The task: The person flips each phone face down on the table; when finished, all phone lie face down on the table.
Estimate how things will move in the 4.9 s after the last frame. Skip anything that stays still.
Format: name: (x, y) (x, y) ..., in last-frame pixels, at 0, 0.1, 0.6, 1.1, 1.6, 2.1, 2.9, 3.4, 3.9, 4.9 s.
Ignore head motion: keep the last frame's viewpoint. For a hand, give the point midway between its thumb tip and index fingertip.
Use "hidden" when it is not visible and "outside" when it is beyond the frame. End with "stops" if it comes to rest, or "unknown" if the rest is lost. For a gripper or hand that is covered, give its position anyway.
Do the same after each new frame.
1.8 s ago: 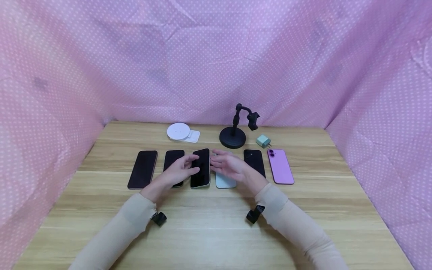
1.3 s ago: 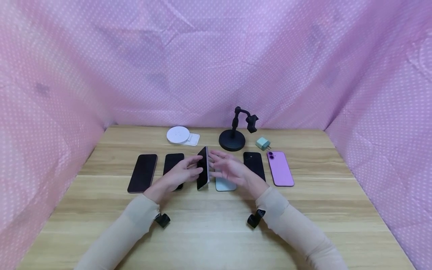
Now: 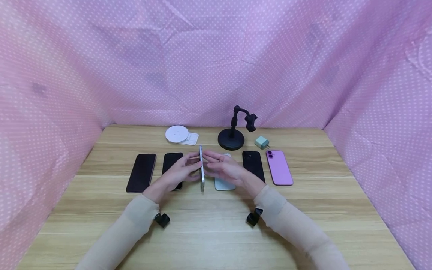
left hand: (200, 159) (199, 159) (197, 159) (191, 162) (189, 165) (188, 166) (187, 168) (187, 168) (172, 162) (163, 162)
right hand: (203, 159) (202, 159) (201, 160) (198, 167) (196, 170) (195, 171) (196, 171) (196, 172) (191, 158) (174, 164)

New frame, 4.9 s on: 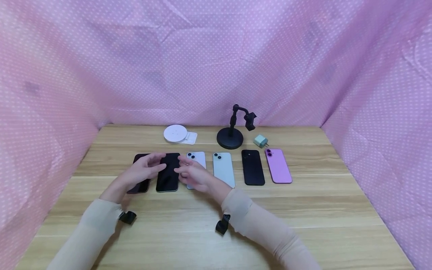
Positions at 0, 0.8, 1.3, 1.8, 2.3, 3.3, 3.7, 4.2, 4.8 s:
right hand: (173, 164) (177, 167) (177, 166) (173, 160) (175, 159) (170, 163) (166, 165) (162, 165) (161, 168)

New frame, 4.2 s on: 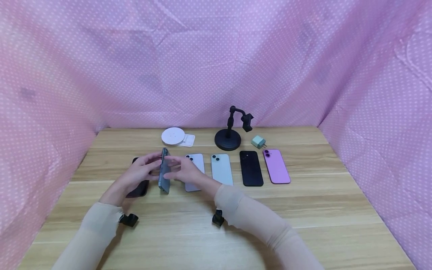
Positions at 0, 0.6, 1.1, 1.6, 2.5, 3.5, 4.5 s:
left hand: (159, 158) (155, 159) (152, 162) (152, 164) (153, 170) (135, 161) (130, 162)
right hand: (160, 167) (159, 171) (159, 173) (159, 174) (161, 175) (149, 164) (143, 170)

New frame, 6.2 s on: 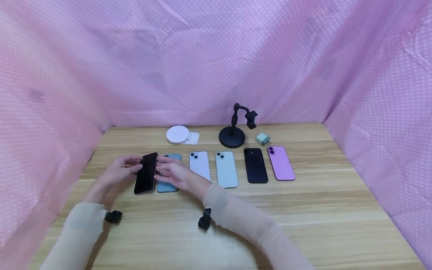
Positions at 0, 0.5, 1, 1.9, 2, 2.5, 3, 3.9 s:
left hand: (138, 163) (140, 163) (143, 162) (142, 162) (141, 161) (134, 159) (130, 160) (130, 162)
right hand: (153, 163) (152, 161) (150, 162) (145, 167) (144, 167) (141, 173) (140, 173) (139, 177)

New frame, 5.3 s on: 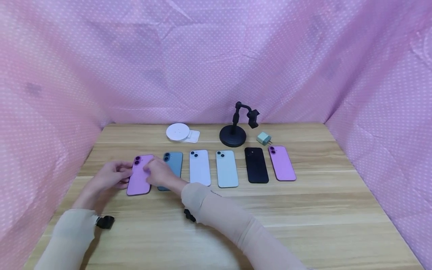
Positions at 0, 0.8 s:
right hand: (141, 176) (140, 166)

